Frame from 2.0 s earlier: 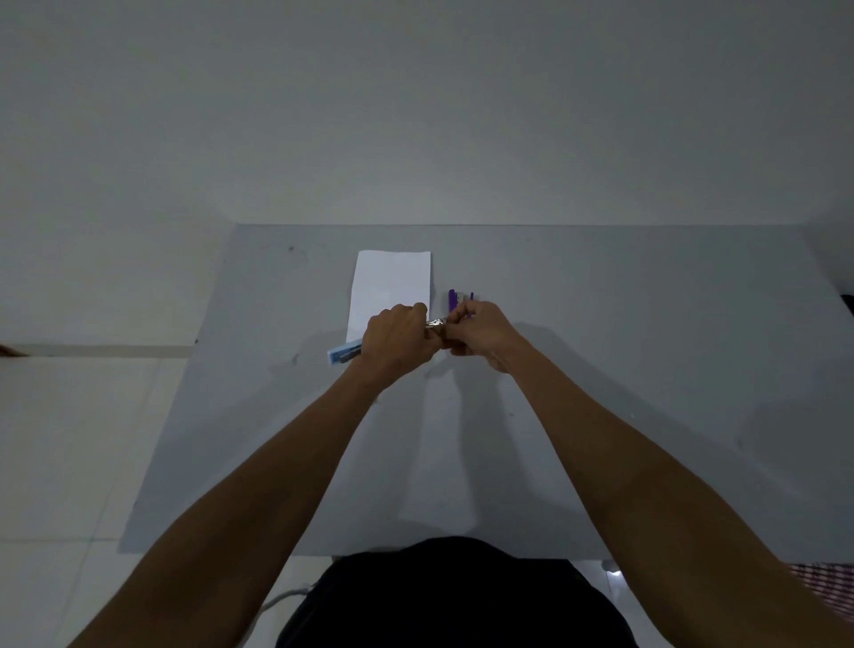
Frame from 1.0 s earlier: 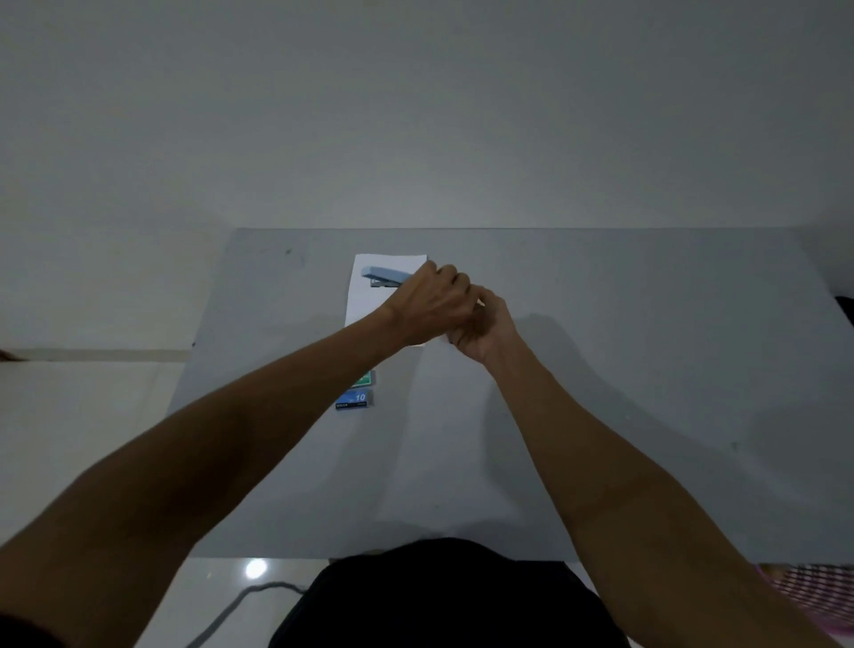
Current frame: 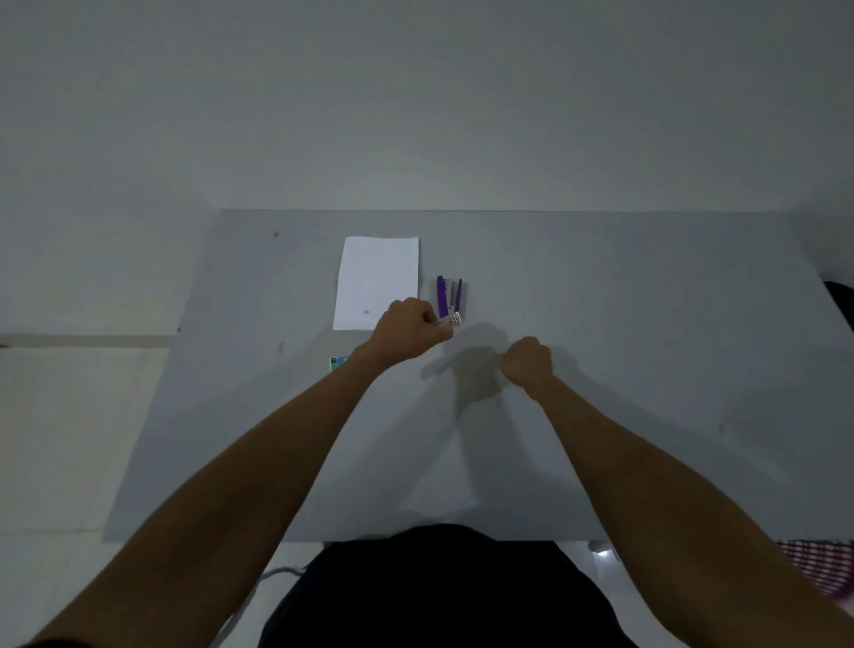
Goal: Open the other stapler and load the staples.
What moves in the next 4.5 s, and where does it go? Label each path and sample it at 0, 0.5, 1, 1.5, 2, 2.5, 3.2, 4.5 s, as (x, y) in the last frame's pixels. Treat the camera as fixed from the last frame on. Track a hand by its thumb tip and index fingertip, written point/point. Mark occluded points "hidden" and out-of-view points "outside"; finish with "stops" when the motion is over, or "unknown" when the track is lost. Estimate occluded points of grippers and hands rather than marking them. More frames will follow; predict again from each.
light blue stapler: (434, 325) (434, 354) (410, 374) (408, 382) (400, 392) stops
blue staple box: (343, 383) (343, 383) (343, 383) (343, 383) (342, 382) (341, 382) (372, 323) (408, 300)
left hand: (447, 327)/(430, 338) (439, 350)/(430, 366) (412, 385)/(407, 383) (402, 387)/(399, 382) (379, 378)/(367, 370) (335, 388)/(320, 374) (367, 322)/(346, 324) (415, 316)/(412, 298)
right hand: (499, 358)/(507, 365) (450, 348)/(443, 344) (447, 346)/(442, 343) (442, 361)/(438, 356) (432, 322)/(424, 331) (360, 372)/(359, 373) (391, 323)/(386, 319) (436, 306)/(430, 296)

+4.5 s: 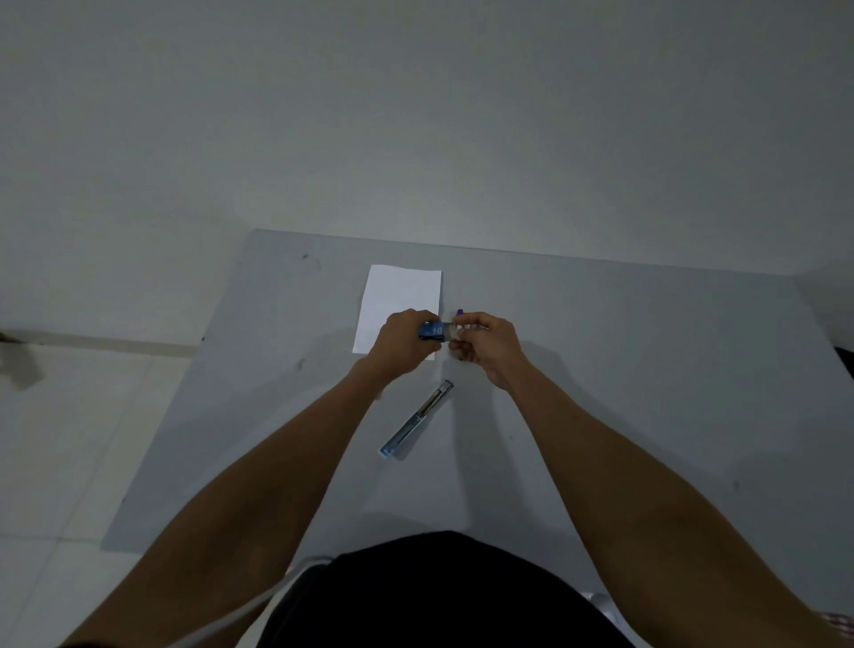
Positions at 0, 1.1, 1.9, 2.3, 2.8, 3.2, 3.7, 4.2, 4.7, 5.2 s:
light blue stapler: (416, 418) (416, 418) (416, 418) (416, 418) (416, 418) (416, 418) (425, 410) (433, 395) (402, 383) (408, 365)
blue staple box: (432, 330) (430, 335) (425, 331) (420, 338) (364, 400) (362, 408) stops
strip of staples: hidden hidden hidden (441, 346) (419, 375) (429, 378) (451, 371) (473, 391) (456, 360) (462, 367)
left hand: (438, 345)/(436, 329) (430, 346)/(427, 331) (429, 342)/(426, 326) (435, 349)/(427, 336) (371, 406)/(368, 387) (367, 419)/(362, 398) (431, 414)/(411, 401) (437, 411)/(426, 392) (440, 337)/(435, 363) (435, 323)/(437, 356)
right hand: (460, 338)/(454, 327) (459, 333)/(454, 334) (448, 332)/(451, 330) (434, 341)/(432, 342) (423, 373)/(422, 369) (434, 381)/(433, 374) (455, 372)/(455, 366) (470, 389)/(474, 383) (458, 364)/(456, 357) (460, 367)/(461, 361)

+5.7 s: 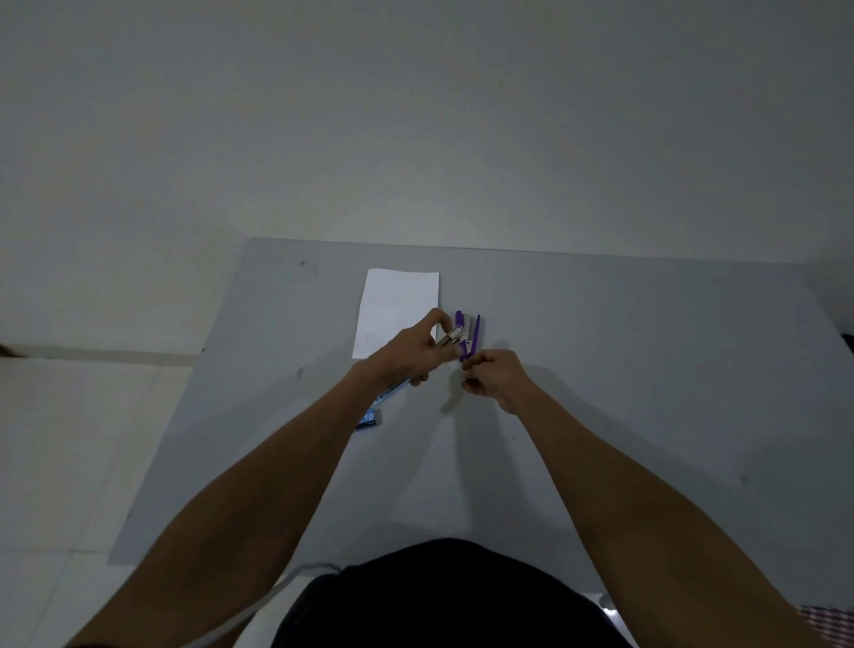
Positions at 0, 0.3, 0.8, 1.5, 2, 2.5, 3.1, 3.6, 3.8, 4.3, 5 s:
light blue stapler: (406, 381) (436, 345) (440, 349) (431, 371) (427, 379) (433, 372) (444, 367) stops
strip of staples: (466, 374) (467, 377) (466, 375) (452, 410) (453, 414) (457, 390) (462, 358) (461, 360) (461, 359) (459, 358) (467, 357)
left hand: (461, 345)/(450, 335) (444, 350)/(451, 335) (444, 359)/(454, 337) (435, 381)/(435, 366) (433, 389)/(430, 375) (438, 381)/(433, 371) (444, 376)/(438, 363) (450, 378)/(445, 365) (452, 379)/(452, 366) (447, 381)/(444, 369) (443, 375)/(436, 365)
right hand: (468, 375)/(464, 370) (464, 375)/(464, 371) (465, 374)/(465, 371) (461, 411)/(454, 408) (463, 412)/(458, 413) (479, 398)/(481, 398) (467, 363)/(464, 357) (467, 362)/(464, 358) (466, 362)/(463, 359) (464, 362)/(460, 360) (474, 360)/(468, 356)

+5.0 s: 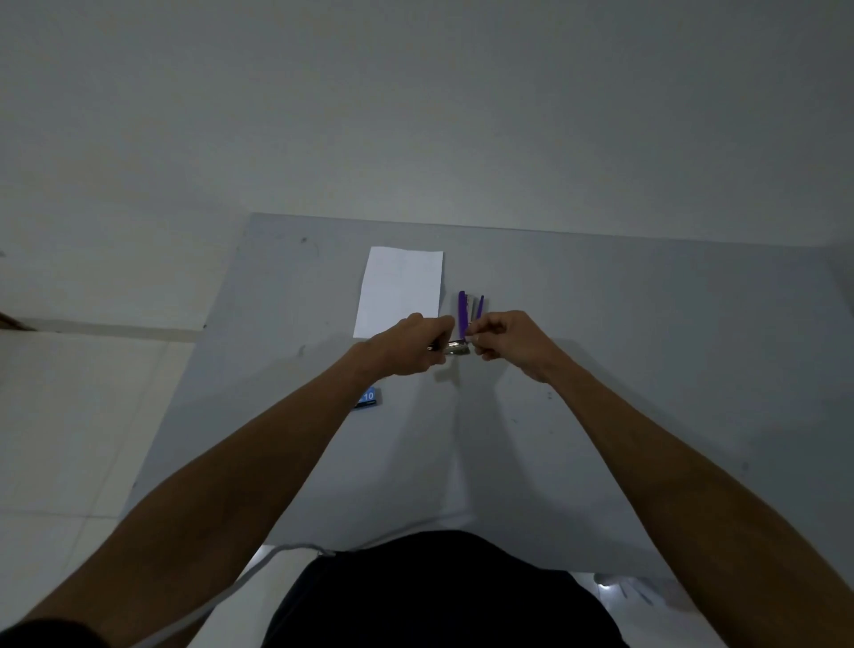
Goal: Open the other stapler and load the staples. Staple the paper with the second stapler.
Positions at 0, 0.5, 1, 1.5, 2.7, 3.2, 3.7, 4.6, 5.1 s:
light blue stapler: (451, 349) (449, 346) (448, 345) (451, 347) (427, 337) (438, 319) (453, 312) (445, 304) (459, 302)
white paper: (400, 290) (400, 290) (400, 290) (400, 290) (400, 290) (400, 290) (400, 290) (401, 278) (405, 261)
left hand: (444, 356)/(437, 346) (445, 354)/(439, 344) (445, 356)/(440, 343) (447, 357)/(442, 345) (441, 335)/(447, 331) (412, 259)/(444, 311) (445, 308)/(446, 304) (377, 277)/(361, 284) (384, 249)/(383, 261)
right hand: (475, 341)/(469, 338) (465, 340)/(458, 332) (466, 342)/(460, 332) (468, 338)/(460, 333) (459, 306)/(461, 307) (472, 300)/(480, 306) (464, 308)/(464, 305) (440, 276)/(437, 289) (445, 260)/(445, 273)

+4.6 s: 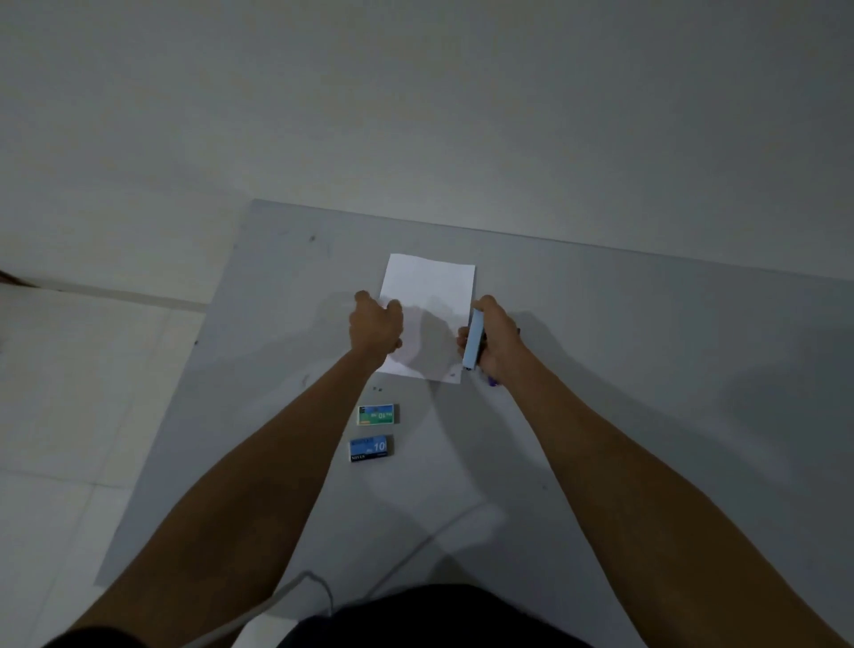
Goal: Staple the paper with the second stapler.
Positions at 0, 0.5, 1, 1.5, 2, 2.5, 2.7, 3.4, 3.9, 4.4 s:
light blue stapler: (474, 339) (492, 343) (556, 311) (599, 321) (595, 315) (583, 315) (572, 317) (555, 313) (562, 301) (549, 301)
white paper: (426, 318) (433, 310) (492, 201) (493, 297) (587, 194) (551, 194) (557, 197) (548, 194) (539, 193) (555, 198)
left hand: (395, 302)/(375, 304) (406, 275)/(404, 287) (438, 209)/(418, 195) (452, 219)/(467, 210) (516, 243)/(501, 254) (505, 262)/(500, 258) (507, 260)/(502, 256) (501, 257)/(495, 247) (499, 253)/(489, 245) (503, 260)/(496, 254)
right hand: (470, 306)/(465, 320) (479, 292)/(477, 305) (531, 259)/(535, 264) (536, 291)/(539, 293) (564, 243)/(603, 269) (582, 248)/(536, 277) (566, 248)/(538, 286) (543, 266)/(521, 285) (558, 247)/(527, 269) (542, 252)/(518, 274)

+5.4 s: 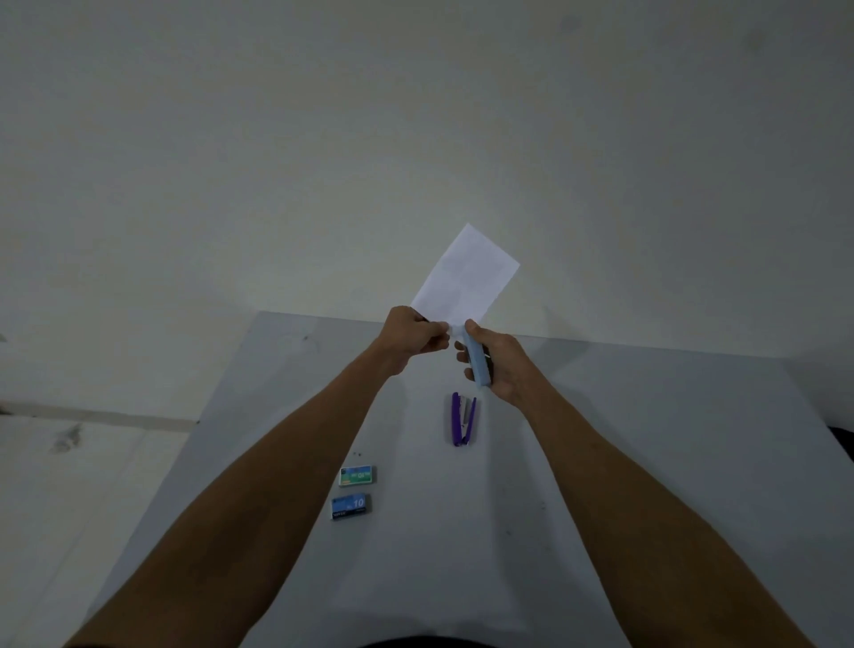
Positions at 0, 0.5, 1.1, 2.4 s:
light blue stapler: (475, 355) (471, 384) (440, 416) (494, 414)
white paper: (467, 278) (436, 311) (409, 394) (408, 401)
left hand: (446, 328)/(442, 327) (425, 350)/(422, 355) (382, 419)/(375, 424) (383, 429)/(370, 434)
right hand: (466, 325)/(460, 337) (446, 365)/(455, 365) (428, 427)/(435, 428) (489, 422)/(510, 415)

